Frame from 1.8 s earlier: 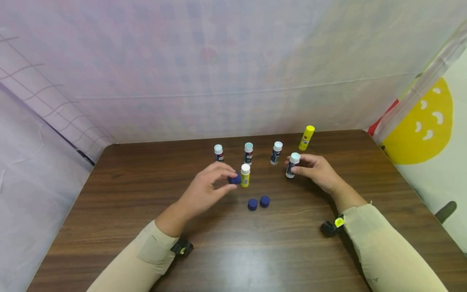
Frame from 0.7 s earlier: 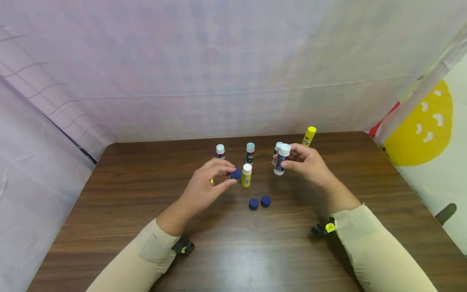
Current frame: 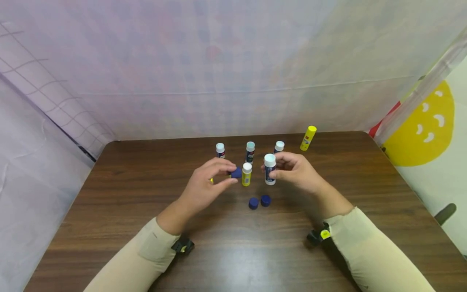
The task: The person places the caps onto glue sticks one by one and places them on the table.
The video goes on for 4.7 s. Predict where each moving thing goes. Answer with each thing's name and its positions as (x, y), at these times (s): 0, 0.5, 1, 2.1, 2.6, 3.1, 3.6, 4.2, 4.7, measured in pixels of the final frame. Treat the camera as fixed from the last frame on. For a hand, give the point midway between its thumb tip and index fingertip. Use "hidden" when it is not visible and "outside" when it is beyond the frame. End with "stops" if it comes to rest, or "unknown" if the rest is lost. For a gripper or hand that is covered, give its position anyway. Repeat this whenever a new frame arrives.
dark blue glue stick: (270, 170) (266, 173) (264, 177) (257, 185) stops
dark blue cap: (236, 174) (236, 173) (237, 173) (239, 175) (240, 177) (240, 178) (241, 178) stops
right hand: (273, 168) (269, 173) (267, 175) (261, 183) (259, 186) stops

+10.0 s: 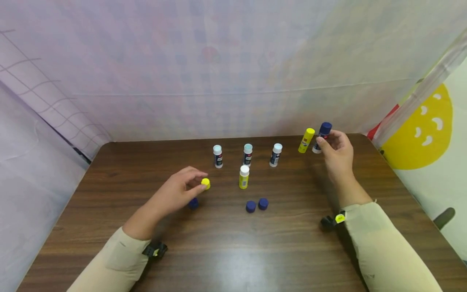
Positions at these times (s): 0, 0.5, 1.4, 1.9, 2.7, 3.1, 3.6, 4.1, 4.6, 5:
left hand: (215, 181) (215, 183) (215, 194) (215, 201) (212, 204) stops

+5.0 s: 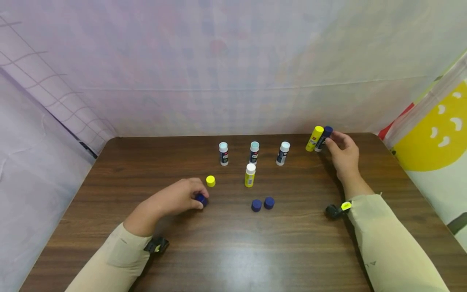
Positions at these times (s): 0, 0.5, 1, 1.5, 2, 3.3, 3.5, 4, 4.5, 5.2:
dark blue cap: (201, 200) (205, 198) (207, 195) (207, 195) (208, 195) (210, 192) (211, 192) (212, 191) stops
left hand: (213, 201) (216, 199) (218, 196) (219, 197) (219, 197) (221, 194) (221, 193) stops
right hand: (334, 135) (334, 137) (334, 139) (329, 139) (323, 139) (292, 148) (286, 151) (276, 155) (269, 158) (262, 161)

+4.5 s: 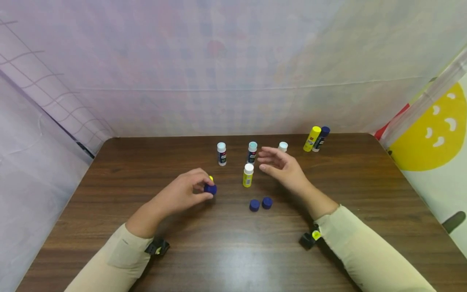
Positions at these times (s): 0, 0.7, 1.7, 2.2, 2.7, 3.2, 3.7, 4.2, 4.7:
dark blue cap: (210, 190) (212, 189) (212, 188) (212, 189) (213, 188) (213, 187) (217, 183) (225, 173) (230, 169)
left hand: (219, 191) (221, 190) (221, 190) (221, 190) (221, 190) (221, 190) (224, 185) (233, 176) (239, 173)
right hand: (267, 158) (260, 161) (255, 169) (253, 173) (253, 174) (254, 174) (255, 173) (256, 172) (258, 171)

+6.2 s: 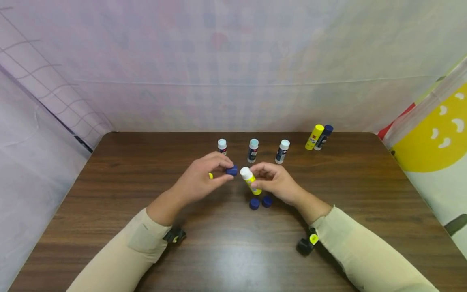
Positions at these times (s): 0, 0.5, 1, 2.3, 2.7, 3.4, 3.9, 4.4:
dark blue cap: (231, 171) (234, 172) (234, 173) (237, 176) (239, 179) (240, 182) stops
left hand: (240, 173) (241, 174) (242, 174) (244, 176) (245, 179) stops

